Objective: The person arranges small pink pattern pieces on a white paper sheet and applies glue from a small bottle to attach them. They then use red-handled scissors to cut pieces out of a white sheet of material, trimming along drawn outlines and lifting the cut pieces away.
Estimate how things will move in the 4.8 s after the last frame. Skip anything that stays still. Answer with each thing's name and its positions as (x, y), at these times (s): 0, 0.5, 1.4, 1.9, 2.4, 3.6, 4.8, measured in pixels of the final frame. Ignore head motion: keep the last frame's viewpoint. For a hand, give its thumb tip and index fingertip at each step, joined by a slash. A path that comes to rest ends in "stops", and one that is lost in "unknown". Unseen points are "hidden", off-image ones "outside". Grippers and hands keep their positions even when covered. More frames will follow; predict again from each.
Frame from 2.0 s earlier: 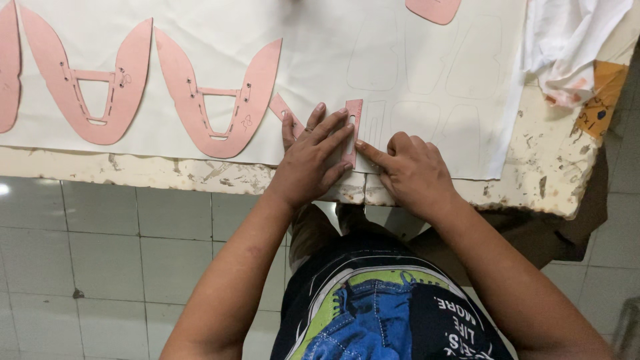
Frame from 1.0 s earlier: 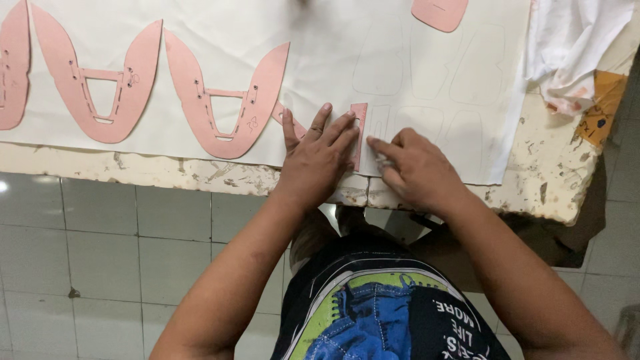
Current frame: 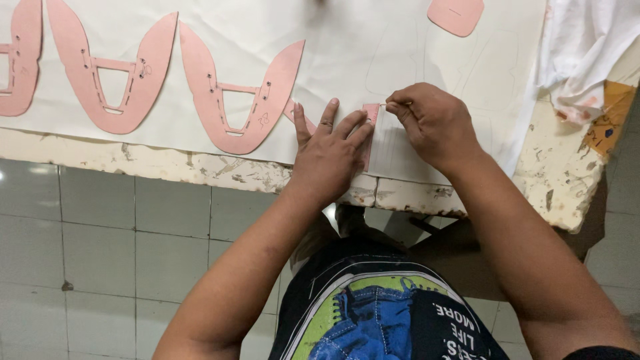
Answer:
thin marking pen: (391, 104) (381, 172) (371, 176) (383, 156) (363, 157) (374, 115) (377, 148)
left hand: (360, 163)/(369, 124) (363, 169)/(370, 125) (360, 149)/(373, 126) (362, 171)/(371, 126) (365, 164)/(370, 108) (365, 160)/(366, 134) (365, 164)/(359, 146)
right hand: (388, 105)/(393, 101) (380, 177)/(381, 171) (372, 185)/(372, 176) (381, 161)/(384, 155) (358, 165)/(366, 160) (370, 117)/(373, 115) (375, 151)/(378, 148)

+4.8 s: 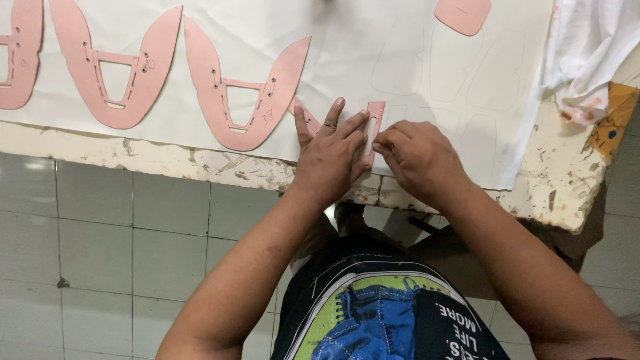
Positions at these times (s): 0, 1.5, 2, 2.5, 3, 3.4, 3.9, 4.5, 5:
pink pattern strip with a long slot: (372, 134) (382, 135) (419, 128) (434, 126) (430, 127) (430, 126) (429, 126) (410, 97) (410, 97)
pink pattern strip with small holes: (309, 120) (309, 120) (334, 126) (350, 133) stops
thin marking pen: (380, 145) (389, 123) hidden hidden hidden hidden hidden (435, 151) (366, 100)
left hand: (367, 162)/(361, 143) (360, 164)/(367, 135) (336, 151)/(333, 123) (345, 159)/(349, 128) (344, 159)/(350, 128) (343, 160)/(349, 131) (343, 163)/(347, 132) (342, 162)/(348, 131) (340, 157)/(347, 125)
right hand: (378, 148)/(380, 146) (395, 136)/(388, 123) (405, 160)/(413, 130) (414, 160)/(418, 131) (414, 162)/(417, 134) (412, 163)/(417, 135) (413, 164)/(417, 136) (419, 136)/(418, 125) (367, 99)/(365, 96)

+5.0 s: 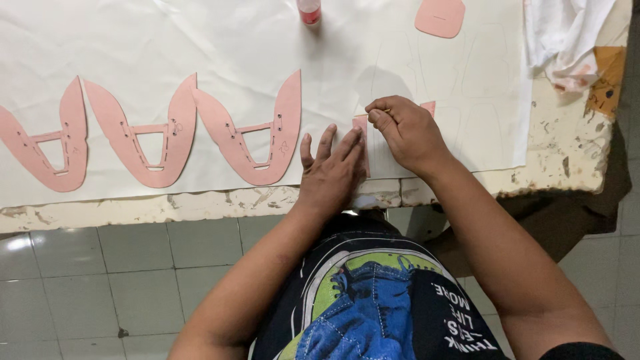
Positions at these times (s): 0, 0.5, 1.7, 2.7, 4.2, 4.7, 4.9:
thin marking pen: (372, 112) (378, 114) (368, 183) (362, 150) (369, 130) (367, 137) (368, 136)
left hand: (358, 166)/(359, 137) (361, 168)/(360, 135) (357, 167)/(361, 147) (363, 181)/(354, 126) (356, 167)/(357, 146) (355, 167)/(353, 151) (356, 169)/(353, 152)
right hand: (374, 112)/(370, 109) (377, 116)/(380, 113) (371, 194)/(370, 187) (360, 153)/(361, 149) (370, 133)/(372, 128) (364, 139)/(366, 134) (366, 140)/(369, 135)

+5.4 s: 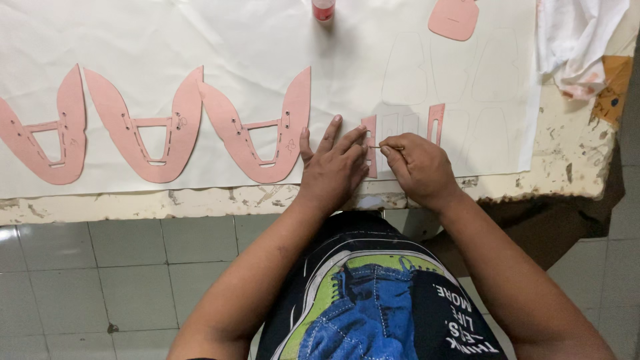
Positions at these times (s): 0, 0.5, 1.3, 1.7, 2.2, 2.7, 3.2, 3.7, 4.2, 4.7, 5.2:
pink pattern strip with small holes: (370, 147) (369, 147) (368, 147) (369, 147) (350, 149) stops
thin marking pen: (387, 147) (383, 153) (379, 172) (379, 165) hidden hidden hidden hidden (367, 128) stops
left hand: (365, 167)/(360, 153) (365, 169)/(360, 157) (366, 174)/(358, 157) (365, 168)/(366, 143) (348, 179)/(354, 149) (347, 174)/(351, 145) (347, 174)/(352, 146) (346, 174)/(351, 143) (338, 178)/(345, 144) (342, 175)/(344, 148) (339, 168)/(347, 137)
right hand: (384, 150)/(385, 147) (379, 156)/(380, 151) (377, 177)/(378, 172) (382, 164)/(385, 164) (370, 188)/(361, 163) (366, 190)/(356, 163) (368, 187)/(355, 162) (367, 186)/(354, 164) (368, 137)/(370, 128) (343, 141)/(346, 137) (345, 121)/(348, 117)

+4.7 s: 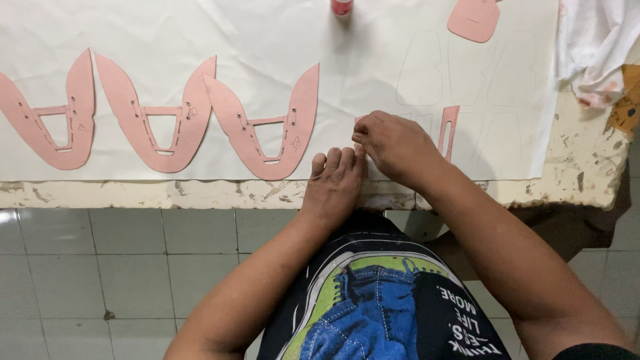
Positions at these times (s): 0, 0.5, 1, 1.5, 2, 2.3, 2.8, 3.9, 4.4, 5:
thin marking pen: (382, 126) (379, 127) (377, 128) (380, 183) (366, 180) (376, 179) (363, 166) (374, 136) (371, 136) (382, 161)
left hand: (354, 172)/(357, 145) (351, 165)/(361, 134) (358, 171)/(360, 145) (357, 163)/(360, 152) (356, 162)/(359, 151) (360, 174)/(359, 149) (364, 174)/(357, 126) (363, 177)/(359, 154) (362, 175)/(358, 154) (362, 175)/(353, 158)
right hand: (357, 138)/(361, 134) (361, 117)/(364, 113) (377, 134)/(382, 133) (383, 190)/(385, 185) (368, 193)/(368, 185) (377, 182)/(381, 178) (362, 170)/(364, 165) (375, 138)/(377, 136) (369, 143)/(375, 138) (374, 163)/(372, 157)

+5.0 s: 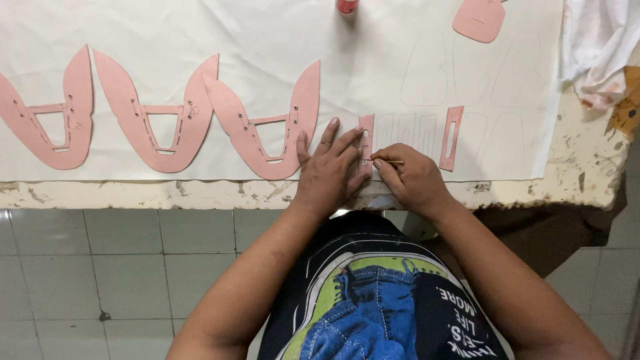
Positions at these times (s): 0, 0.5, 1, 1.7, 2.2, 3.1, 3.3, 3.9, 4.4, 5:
pink pattern strip with a long slot: (451, 139) (451, 139) (451, 139) (451, 139) (456, 122) (442, 132) (436, 130) (426, 121) (339, 120) (320, 113)
pink pattern strip with small holes: (366, 146) (366, 145) (365, 146) (365, 143) (362, 140) (322, 123) (322, 123) (322, 123) (322, 123) hidden
left hand: (365, 174)/(356, 158) (364, 173)/(355, 160) (365, 175)/(358, 158) (364, 171)/(357, 152) (362, 173)/(367, 141) (334, 181)/(319, 156) (330, 180)/(316, 154) (284, 184)/(275, 163) (218, 172)/(199, 147) (203, 144)/(142, 115)
right hand: (378, 163)/(376, 157) (372, 165)/(373, 160) (377, 155)/(375, 150) (368, 155)/(368, 148) (419, 143)/(427, 114) (431, 146)/(443, 131) (428, 145)/(441, 129) (425, 137)/(436, 128) (335, 128)/(362, 105) (322, 126)/(342, 107)

